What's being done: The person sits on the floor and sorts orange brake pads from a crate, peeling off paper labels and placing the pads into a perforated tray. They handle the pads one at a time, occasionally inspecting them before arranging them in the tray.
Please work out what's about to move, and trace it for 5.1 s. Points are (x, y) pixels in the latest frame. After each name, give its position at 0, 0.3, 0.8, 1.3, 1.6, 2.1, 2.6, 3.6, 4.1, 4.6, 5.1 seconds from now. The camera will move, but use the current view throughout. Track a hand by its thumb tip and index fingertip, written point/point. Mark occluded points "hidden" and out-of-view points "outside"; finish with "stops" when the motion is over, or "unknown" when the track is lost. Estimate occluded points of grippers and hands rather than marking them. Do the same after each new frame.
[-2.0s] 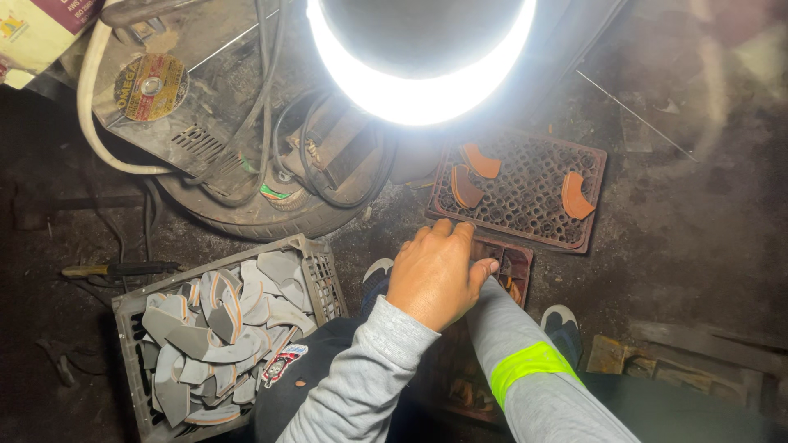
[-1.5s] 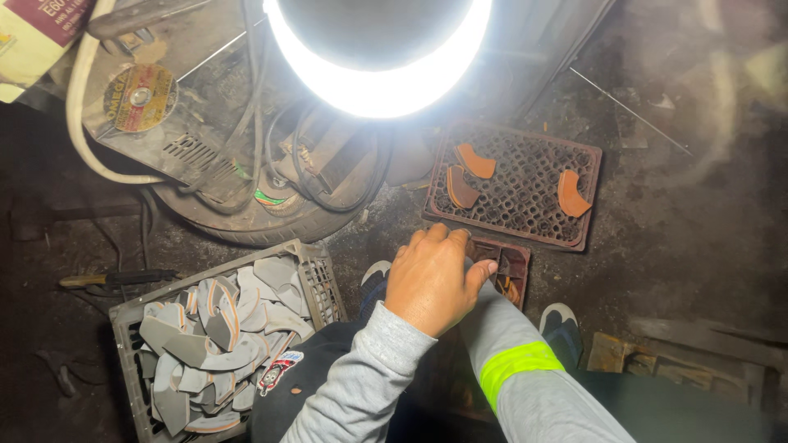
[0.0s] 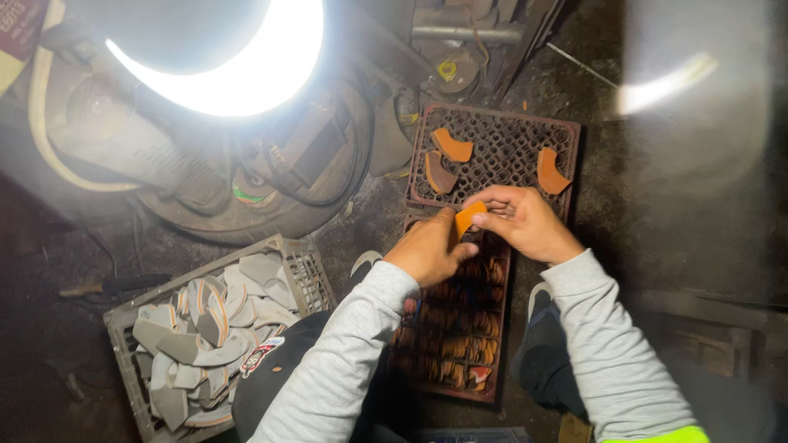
orange curved brake pad: (469, 217) (463, 210) (572, 215) (599, 201) (600, 202) (502, 307) (472, 272) (452, 312) (452, 308) (455, 305) (464, 204)
orange curved brake pad: hidden hidden hidden hidden hidden (471, 292) (462, 255) (449, 279) (453, 277) (456, 279) hidden
left hand: (466, 242)/(449, 211) (453, 226)/(444, 220) (448, 237)/(443, 236) (437, 240)/(424, 243) (440, 239)/(431, 235) (459, 277)/(461, 272) (456, 257)/(463, 239) (434, 252)/(438, 223) (441, 246)/(445, 220) (443, 244)/(453, 226) (368, 232)/(352, 201)
right hand: (483, 219)/(474, 208) (470, 211)/(455, 212) (566, 224)/(546, 248) (570, 215)/(571, 225) (572, 223)/(572, 221) (492, 281)/(460, 278) (476, 268)/(468, 259) (466, 312)/(470, 261) (458, 306)/(462, 284) (456, 312)/(482, 306) (462, 213)/(479, 203)

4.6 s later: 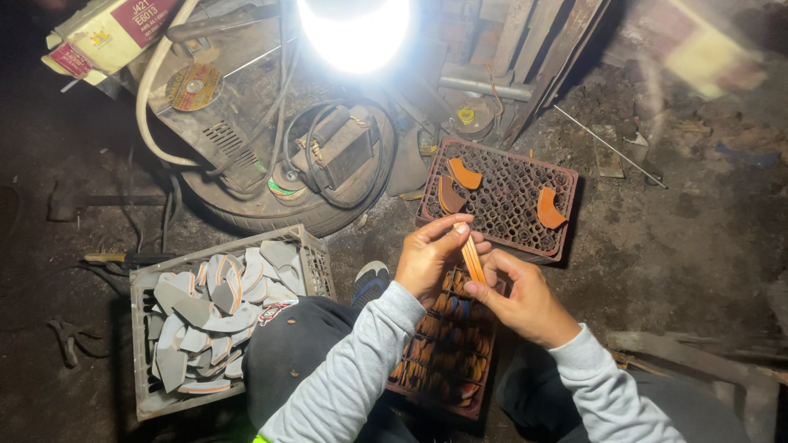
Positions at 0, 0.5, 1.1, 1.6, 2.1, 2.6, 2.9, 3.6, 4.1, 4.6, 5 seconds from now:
orange curved brake pad: (474, 258) (481, 204) (446, 186) (462, 189) stops
yellow compartment crate: (642, 379) (642, 379) (642, 379) (642, 379) (642, 379) (642, 379) (642, 379) (642, 379) (626, 432) (636, 430) outside
left hand: (462, 229)/(471, 219) (408, 201)/(398, 177) (415, 205)/(407, 182) (415, 206)/(409, 186) (426, 221)/(421, 225) (477, 289)/(486, 288) (455, 258)/(484, 265) (417, 294)/(417, 275) (414, 322)/(411, 295) (426, 339)/(426, 310) (436, 342)/(433, 315)
right hand: (467, 287)/(489, 285) (474, 222)/(490, 214) (449, 205)/(457, 193) (487, 189)/(498, 187) (521, 284)/(520, 272) (491, 299)/(467, 270) (500, 306)/(499, 289) (669, 429)/(668, 422) (550, 409)/(565, 398) (545, 389)/(573, 374) (566, 421)/(596, 415)

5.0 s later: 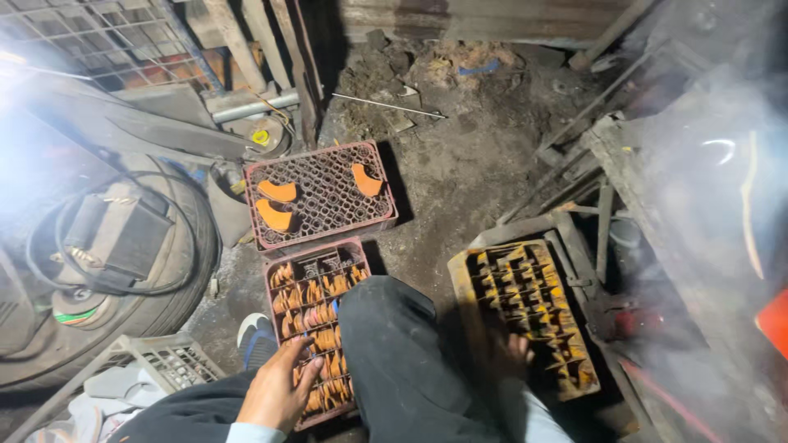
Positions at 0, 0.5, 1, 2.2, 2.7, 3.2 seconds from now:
yellow compartment crate: (527, 320) (485, 323) (432, 114) (440, 176) (429, 170) (429, 170)
left hand: (317, 358)/(304, 337) (322, 358)/(309, 335) (313, 359)/(299, 335) (345, 355)/(334, 332) (335, 343)/(329, 324) (444, 349)/(426, 329)
right hand: (479, 339)/(495, 318) (507, 346)/(507, 325) (434, 136)/(436, 123) (416, 247)/(417, 231) (391, 230)/(396, 233) (510, 357)/(518, 312)

